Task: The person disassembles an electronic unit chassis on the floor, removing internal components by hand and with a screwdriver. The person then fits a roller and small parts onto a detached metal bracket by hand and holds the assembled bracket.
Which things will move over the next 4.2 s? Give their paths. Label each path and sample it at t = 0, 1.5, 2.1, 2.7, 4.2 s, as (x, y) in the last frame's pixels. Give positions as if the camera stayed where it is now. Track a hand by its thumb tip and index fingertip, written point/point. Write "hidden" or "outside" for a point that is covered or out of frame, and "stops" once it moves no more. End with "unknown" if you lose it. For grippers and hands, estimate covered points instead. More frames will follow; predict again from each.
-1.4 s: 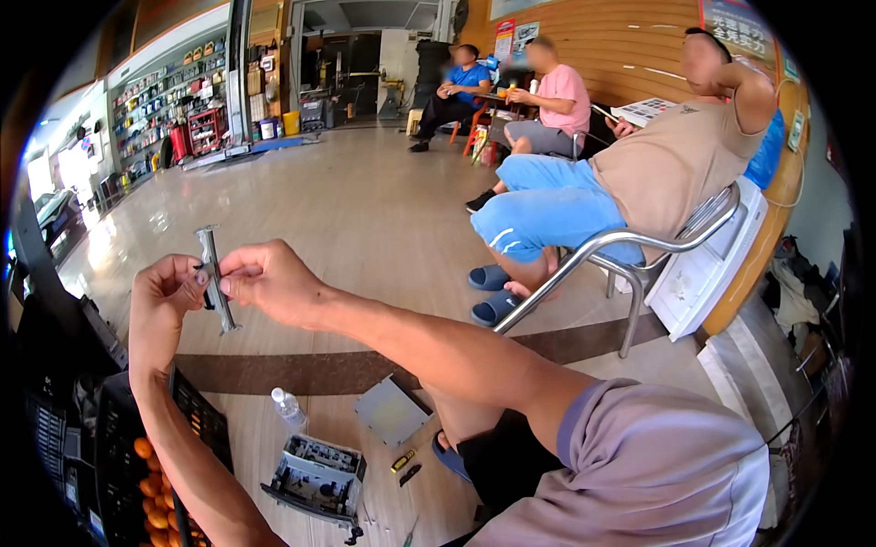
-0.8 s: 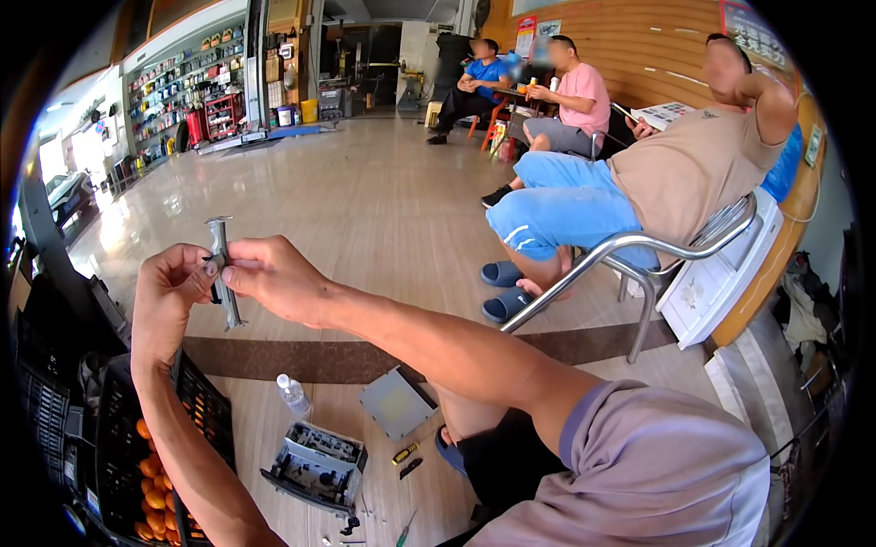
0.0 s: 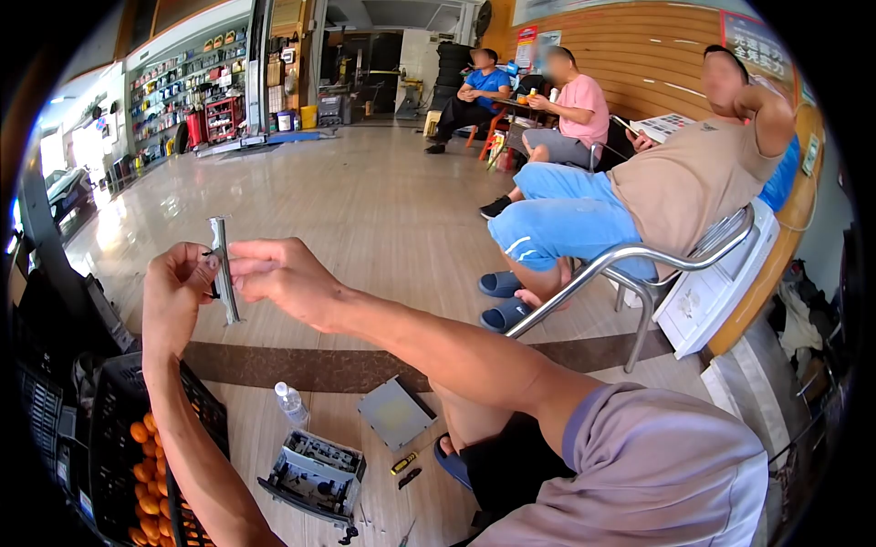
silver metal bracket with roller: (223, 271) (212, 280) (235, 278) (250, 287) (235, 283)
left hand: (213, 254)/(215, 260) (203, 264)/(204, 271) (224, 263)/(226, 264) (240, 263)/(240, 263) (225, 267)/(225, 269)
right hand: (243, 285)/(228, 247) (232, 235)/(209, 267) (237, 222)/(209, 269) (249, 216)/(225, 254) (242, 227)/(216, 272)

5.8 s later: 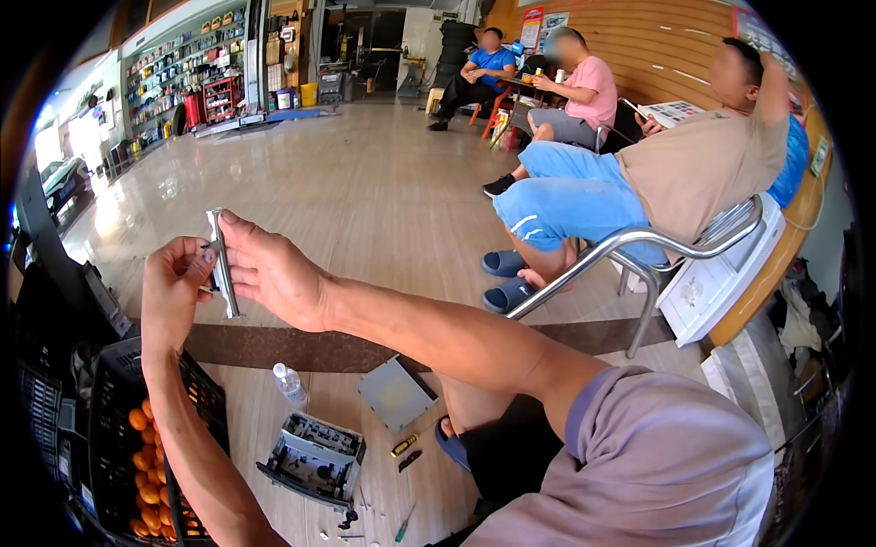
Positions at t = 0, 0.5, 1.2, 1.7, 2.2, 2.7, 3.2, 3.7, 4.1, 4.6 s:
silver metal bracket with roller: (222, 264) (228, 260) (217, 263) (223, 265) (239, 264) (240, 263) (233, 255) (233, 257) (222, 251) (222, 250)
left hand: (210, 247)/(213, 251) (213, 244)/(219, 246) (205, 251)/(210, 254) (210, 253)/(214, 256) (229, 248)/(234, 249) (229, 244)/(236, 241) (220, 237)/(226, 241) (218, 237)/(224, 240) (207, 233)/(213, 238) (205, 232)/(211, 239)
right hand: (231, 207)/(202, 244) (231, 200)/(201, 255) (228, 207)/(198, 250) (236, 203)/(200, 243) (241, 192)/(216, 244) (237, 196)/(212, 237) (226, 212)/(209, 245) stops

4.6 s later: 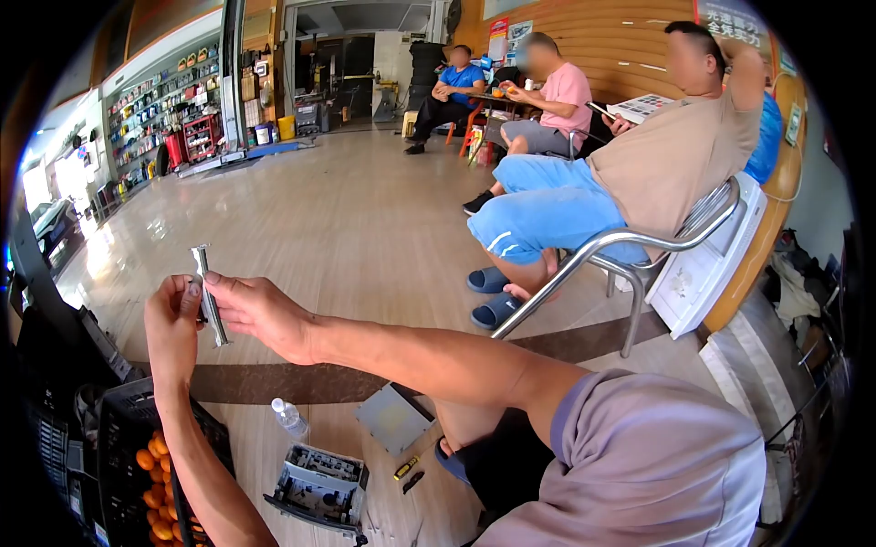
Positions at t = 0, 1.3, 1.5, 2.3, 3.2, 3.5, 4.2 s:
silver metal bracket with roller: (209, 297) (208, 298) (204, 298) (213, 302) (209, 304) (215, 304) (187, 302)
left hand: (193, 280)/(199, 286) (195, 282)/(200, 286) (189, 282)/(194, 286) (199, 284)/(202, 291) (195, 286)/(200, 291) (200, 286)/(204, 290) (171, 283)/(177, 290)
right hand: (214, 266)/(195, 295) (211, 273)/(196, 294) (207, 287)/(194, 300) (215, 310)/(212, 308) (203, 317)/(203, 323) (213, 320)/(198, 318) (209, 321)/(194, 302)

